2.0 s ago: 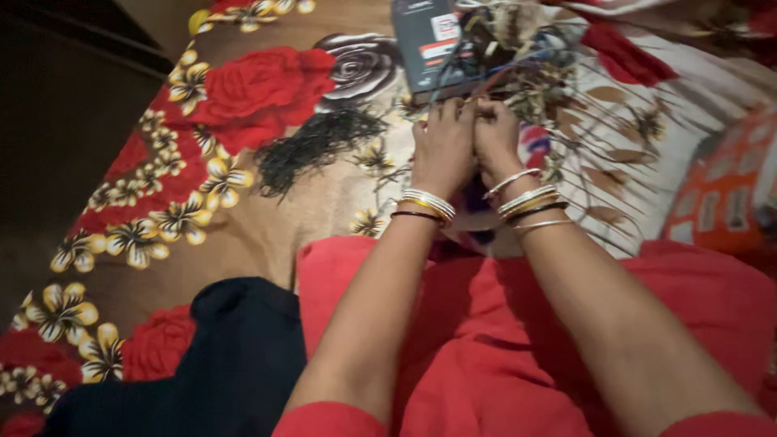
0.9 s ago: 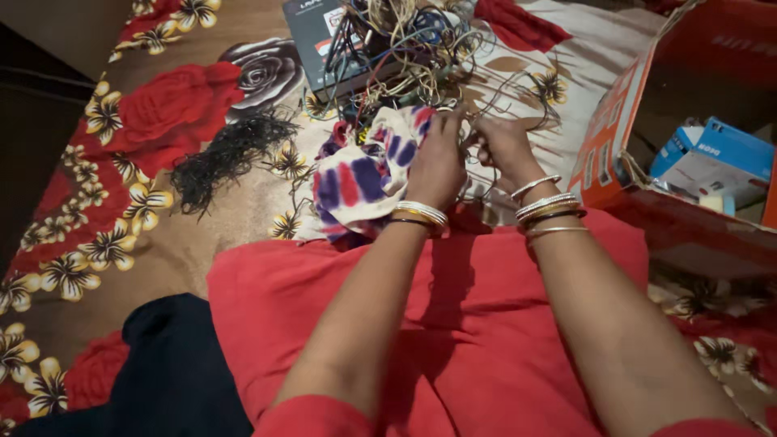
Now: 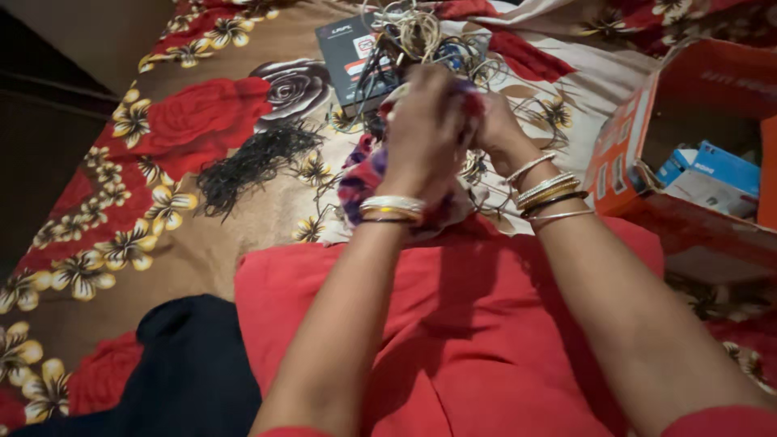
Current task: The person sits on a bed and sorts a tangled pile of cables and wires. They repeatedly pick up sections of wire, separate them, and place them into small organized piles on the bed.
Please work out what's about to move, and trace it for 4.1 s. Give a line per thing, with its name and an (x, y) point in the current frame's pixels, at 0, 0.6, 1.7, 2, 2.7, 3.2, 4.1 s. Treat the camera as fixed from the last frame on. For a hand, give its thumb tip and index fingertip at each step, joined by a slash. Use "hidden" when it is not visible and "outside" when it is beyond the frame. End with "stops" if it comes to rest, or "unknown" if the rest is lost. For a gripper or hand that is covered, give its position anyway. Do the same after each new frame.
white, purple and pink cloth: (407, 164) (413, 184) (420, 195) (407, 206) stops
thin black wire piece: (476, 121) (495, 116) (470, 88) (453, 87) (334, 109) (241, 126) (212, 117)
left hand: (448, 99)/(444, 87) (362, 121)/(359, 116) (404, 179)/(397, 166) (382, 152)/(374, 124) (283, 133)/(281, 134) (178, 161)/(173, 160) (144, 149)/(136, 147)
right hand: (453, 110)/(451, 106) (545, 33)/(543, 35) outside outside/(525, 3) (394, 67)/(390, 66) (329, 89)/(326, 86) (292, 77)/(288, 73)

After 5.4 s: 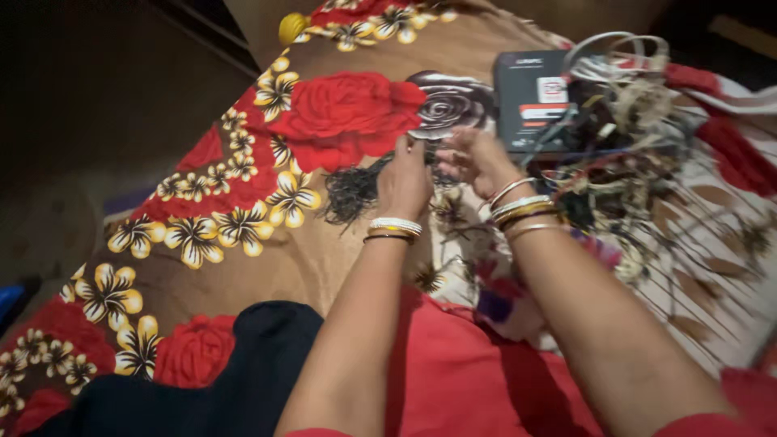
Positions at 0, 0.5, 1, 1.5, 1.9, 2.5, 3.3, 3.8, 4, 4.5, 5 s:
white, purple and pink cloth: (516, 291) (516, 291) (516, 291) (516, 291) (547, 273) (614, 309) (566, 293) (707, 385) (679, 369) (630, 343) (668, 357)
thin black wire piece: hidden hidden hidden (632, 260) (642, 272) (684, 274) outside outside outside outside (745, 310)
left hand: (423, 166)/(422, 146) (567, 242)/(566, 220) (632, 277)/(642, 255) (633, 294)/(642, 275) (599, 289)/(594, 264) (670, 280)/(665, 259) (519, 239)/(529, 239) outside/(772, 307) (761, 346)/(741, 319) (654, 326)/(645, 300) (726, 325)/(707, 290)
right hand: (461, 136)/(455, 132) (572, 207)/(565, 202) (653, 249)/(642, 247) (608, 282)/(612, 282) (640, 277)/(640, 272) (640, 267)/(624, 269) outside outside/(766, 282) outside/(768, 275) outside (774, 305)/(710, 293)

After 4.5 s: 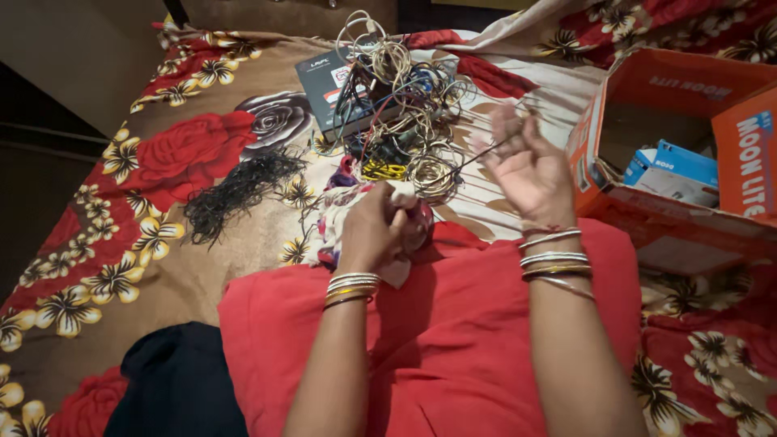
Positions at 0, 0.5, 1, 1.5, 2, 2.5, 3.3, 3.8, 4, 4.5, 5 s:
white, purple and pink cloth: (370, 225) (366, 215) (373, 225) (365, 219) (376, 232) (356, 234) (367, 218) (376, 203) (384, 200) (368, 209) (369, 212)
thin black wire piece: (483, 152) (439, 173) (466, 148) (459, 156) (460, 166) (448, 184) (441, 137) (428, 130) (416, 140) (428, 145) (426, 152)
left hand: (402, 212)/(390, 196) (420, 185)/(409, 169) (409, 207)/(401, 194) (429, 168)/(415, 156) (372, 201)/(363, 186) (439, 200)/(431, 178) (395, 196)/(391, 182) (382, 170)/(375, 162) (397, 163)/(387, 158) (413, 170)/(405, 161) (394, 171)/(384, 157)
right hand: (531, 117)/(532, 116) (457, 163)/(427, 173) (493, 108)/(471, 106) (478, 129)/(458, 127) (501, 131)/(490, 137) (478, 152)/(468, 160) (495, 92)/(488, 93) (460, 108)/(435, 118) (447, 119)/(418, 131) (449, 141)/(432, 134) (445, 148)/(443, 148)

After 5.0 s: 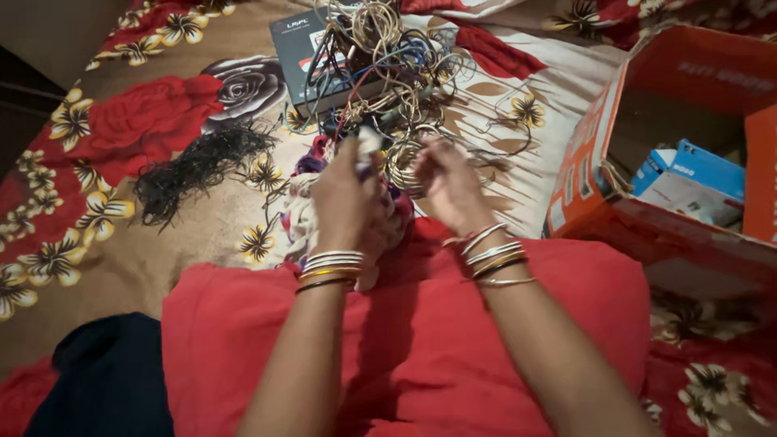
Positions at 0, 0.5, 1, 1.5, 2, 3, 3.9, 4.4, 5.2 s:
white, purple and pink cloth: (346, 209) (363, 217) (367, 240) stops
thin black wire piece: (413, 146) (450, 132) (394, 125) (398, 140) (402, 110) (233, 126) (225, 158) hidden hidden
left hand: (375, 167)/(365, 150) (383, 202)/(371, 189) (384, 160)/(360, 125) (362, 170)/(361, 159) (398, 136)/(405, 138) (178, 137)/(180, 139) (169, 182)/(169, 169) (189, 181)/(170, 161) (351, 136)/(359, 116)
right hand: (436, 142)/(433, 142) (481, 104)/(469, 110) (418, 116)/(414, 119) (449, 100)/(441, 119) (420, 51)/(408, 87) (288, 87)/(282, 100) (278, 143)/(283, 142) (275, 126)/(279, 125) (388, 114)/(388, 114)

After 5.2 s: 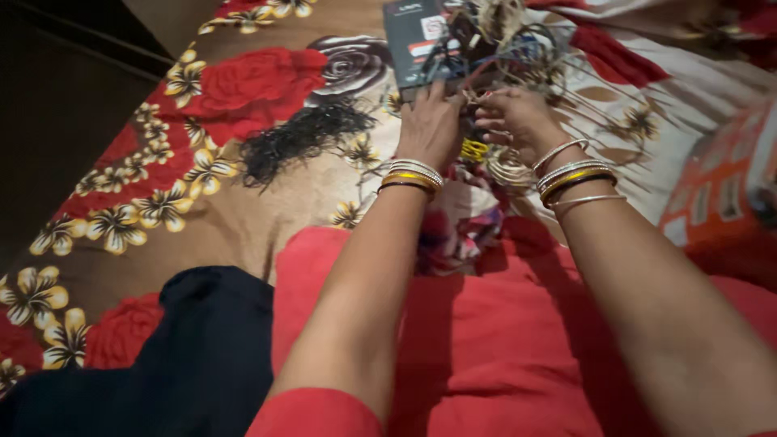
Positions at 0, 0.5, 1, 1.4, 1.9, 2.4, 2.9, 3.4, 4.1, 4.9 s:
white, purple and pink cloth: (459, 225) (459, 225) (459, 225) (459, 225) (459, 225) (459, 225) (447, 202) (481, 167) (469, 151) (454, 201)
thin black wire piece: hidden hidden hidden (584, 149) (586, 143) (532, 154) (518, 135) (525, 151) (524, 126) (611, 92)
left hand: (451, 115)/(462, 96) (542, 150)/(551, 138) (574, 157)/(580, 144) (579, 149)/(578, 147) (558, 130)/(567, 126) (471, 156)/(461, 141) (436, 164)/(420, 155) (505, 144)/(480, 116) (470, 96)/(458, 94) (453, 180)/(452, 154)
right hand: (487, 97)/(484, 97) (565, 128)/(561, 132) (602, 140)/(598, 138) (589, 151)/(585, 143) (601, 161)/(603, 156) (556, 152)/(552, 159) (516, 126)/(517, 126) (506, 142)/(486, 153) (548, 117)/(531, 122) (723, 11)/(695, 17)

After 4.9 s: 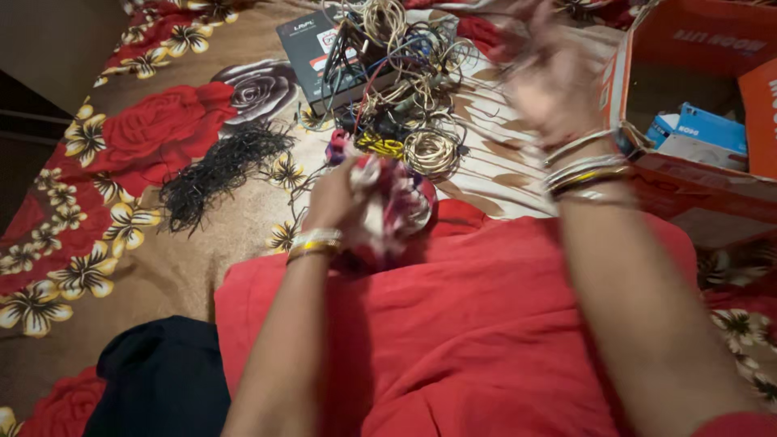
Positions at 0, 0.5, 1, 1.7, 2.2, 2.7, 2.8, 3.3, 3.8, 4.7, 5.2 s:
white, purple and pink cloth: (382, 206) (376, 228) stops
thin black wire piece: (486, 85) (399, 117) (355, 123) (212, 140) (168, 110) hidden hidden hidden hidden hidden hidden
left hand: (373, 187)/(369, 163) (404, 140)/(388, 104) (323, 135)/(329, 131) (178, 175)/(181, 152) (179, 182)/(180, 163) (202, 169)/(195, 145) (207, 161)/(200, 138) (284, 151)/(285, 135) (400, 165)/(402, 151) (429, 165)/(429, 154) (427, 164)/(429, 150)
right hand: (549, 4)/(531, 12) (409, 117)/(404, 125) (385, 120)/(384, 127) (255, 136)/(252, 135) (243, 143)/(241, 143) (251, 142)/(242, 132) (254, 138)/(246, 128) (331, 127)/(330, 118) (436, 138)/(432, 129) (473, 166)/(479, 144) (471, 170)/(481, 169)

